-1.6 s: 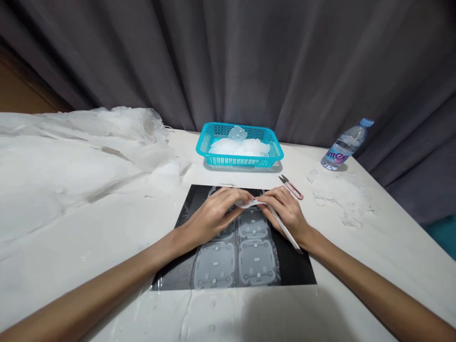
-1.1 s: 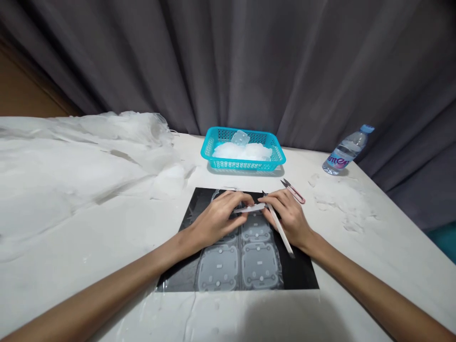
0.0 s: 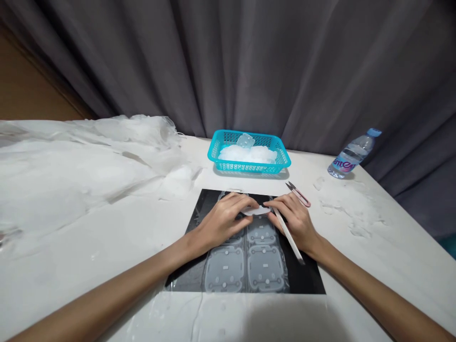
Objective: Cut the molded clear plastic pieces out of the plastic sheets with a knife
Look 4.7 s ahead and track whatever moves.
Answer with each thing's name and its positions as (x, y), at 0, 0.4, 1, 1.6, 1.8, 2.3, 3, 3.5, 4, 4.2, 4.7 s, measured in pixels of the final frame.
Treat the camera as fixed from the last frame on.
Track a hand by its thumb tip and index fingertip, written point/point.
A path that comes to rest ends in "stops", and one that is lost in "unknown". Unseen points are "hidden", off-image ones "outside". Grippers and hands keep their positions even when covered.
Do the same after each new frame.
white craft knife: (287, 233) (290, 234) (288, 235) (288, 236) (288, 236) (289, 238) (290, 242) (292, 248) (291, 230) (287, 229) (285, 228)
molded clear plastic piece: (256, 211) (256, 212) (253, 212) (256, 212) (255, 212) (256, 213) (254, 216) (254, 218) (251, 205) (248, 202) (239, 152)
left hand: (250, 214)/(258, 211) (251, 217)/(259, 213) (255, 216)/(256, 212) (253, 211)/(258, 213) (254, 212)/(258, 213) (255, 213)/(259, 214) (254, 215)/(259, 215) (256, 219)/(258, 219) (258, 210)/(250, 212) (257, 202)/(247, 209) (246, 157)/(242, 143)
right hand: (269, 210)/(265, 206) (270, 211)/(263, 209) (268, 212)/(263, 212) (269, 213)/(264, 210) (271, 212)/(264, 210) (271, 214)/(265, 211) (270, 217)/(264, 214) (268, 219)/(263, 217) (274, 204)/(268, 204) (272, 202)/(267, 202) (268, 203)/(264, 205)

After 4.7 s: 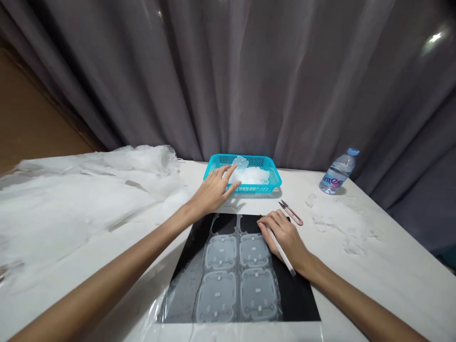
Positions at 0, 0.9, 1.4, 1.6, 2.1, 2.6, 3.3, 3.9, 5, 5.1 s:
white craft knife: (280, 250) (263, 284) (261, 285) (260, 288) (263, 305) (260, 315) (282, 267) (273, 280) (264, 276) (267, 278)
molded clear plastic piece: (221, 252) (221, 252) (221, 252) (221, 252) (221, 252) (221, 252) (226, 248) (232, 251) (228, 250) (227, 251)
left hand: (240, 181)/(237, 168) (221, 296)/(241, 243) (223, 297)/(242, 243) (224, 297)/(242, 243) (224, 296)/(242, 242) (224, 297)/(242, 235) (233, 252)/(239, 251) (227, 252)/(239, 251) (237, 251)/(231, 252) (236, 248)/(228, 250)
right hand: (262, 224)/(259, 226) (237, 279)/(232, 279) (235, 283)/(232, 283) (235, 284)/(230, 284) (239, 284)/(235, 290) (236, 280)/(223, 270) (253, 247)/(240, 241) (252, 254)/(242, 247) (244, 256)/(242, 241) (247, 250)/(244, 244)

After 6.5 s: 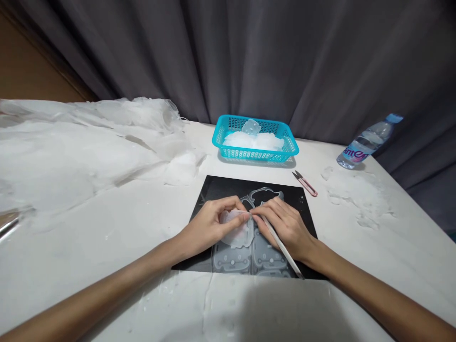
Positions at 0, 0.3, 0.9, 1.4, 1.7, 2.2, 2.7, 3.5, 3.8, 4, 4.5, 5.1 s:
white craft knife: (281, 244) (281, 245) (281, 231) (287, 246) (294, 245) (293, 243) (294, 240) (293, 247) stops
molded clear plastic piece: (237, 228) (237, 228) (226, 199) (241, 214) (241, 216) (245, 212) (247, 219) (251, 210) stops
left hand: (252, 214)/(244, 222) (251, 214)/(244, 222) (232, 184)/(225, 188) (250, 215)/(239, 213) (248, 214)/(239, 212) (246, 211)/(235, 204) (250, 213)/(247, 203) (248, 215)/(253, 209) (249, 216)/(252, 210) (248, 212)/(252, 210) (249, 213)/(250, 213) (250, 212)/(255, 214)
right hand: (258, 215)/(253, 215) (259, 214)/(255, 216) (265, 204)/(260, 201) (256, 222)/(255, 217) (263, 215)/(260, 215) (264, 217)/(261, 214) (270, 217)/(260, 203) (267, 215)/(259, 214) (265, 216)/(258, 215) (266, 215)/(257, 214) (266, 215)/(260, 218) (264, 215)/(258, 218)

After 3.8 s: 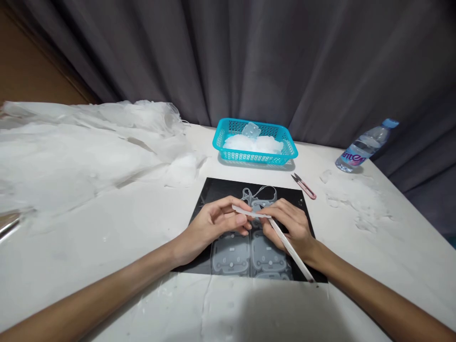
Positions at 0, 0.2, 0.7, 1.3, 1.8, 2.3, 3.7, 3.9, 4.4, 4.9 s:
white craft knife: (291, 249) (290, 249) (293, 249) (291, 250) (265, 204) stops
pink thread snips: (304, 186) (304, 186) (304, 186) (304, 186) (304, 186) (304, 184) (262, 222) stops
molded clear plastic piece: (251, 213) (250, 213) (249, 212) (249, 212) (245, 214) (239, 211) stops
left hand: (248, 218)/(252, 213) (248, 215)/(252, 213) (249, 216)/(250, 216) (250, 215)/(254, 216) (248, 218)/(253, 219) (245, 217)/(253, 220) (243, 232)/(256, 228) (243, 233)/(257, 226) stops
right hand: (265, 219)/(258, 217) (265, 218)/(257, 217) (266, 218)/(259, 221) (264, 218)/(257, 221) (283, 193)/(278, 179) (315, 187)/(311, 188) (269, 227)/(252, 210) stops

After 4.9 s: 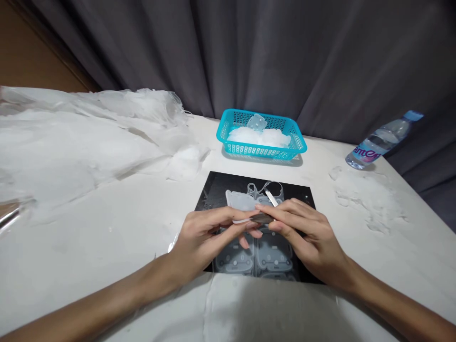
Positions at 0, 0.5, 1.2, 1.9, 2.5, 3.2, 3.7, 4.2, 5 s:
pink thread snips: (269, 219) (269, 220) (269, 220) (262, 227) (270, 219) (283, 212) (286, 212) (286, 214) (276, 222)
right hand: (274, 225)/(256, 206) (274, 223)/(258, 205) (274, 225)/(257, 206) (275, 228)/(259, 208) (278, 222)/(264, 203) (280, 218)/(264, 200) (280, 219)/(263, 205) (281, 221)/(264, 205) (278, 226)/(259, 211)

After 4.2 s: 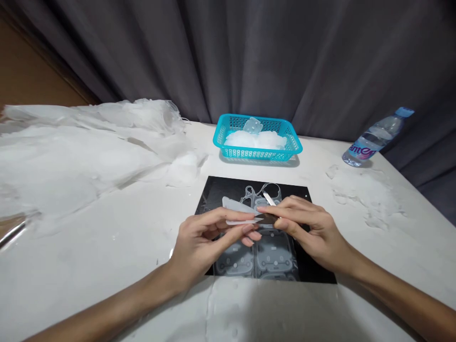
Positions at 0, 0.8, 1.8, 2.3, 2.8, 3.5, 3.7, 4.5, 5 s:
pink thread snips: (274, 219) (270, 225) (273, 223) (245, 284) (270, 219) (269, 223) stops
right hand: (277, 223)/(260, 208) (274, 228)/(255, 215) (276, 234)/(256, 217) (244, 291)/(231, 255) (272, 224)/(258, 216) (271, 226)/(256, 217) stops

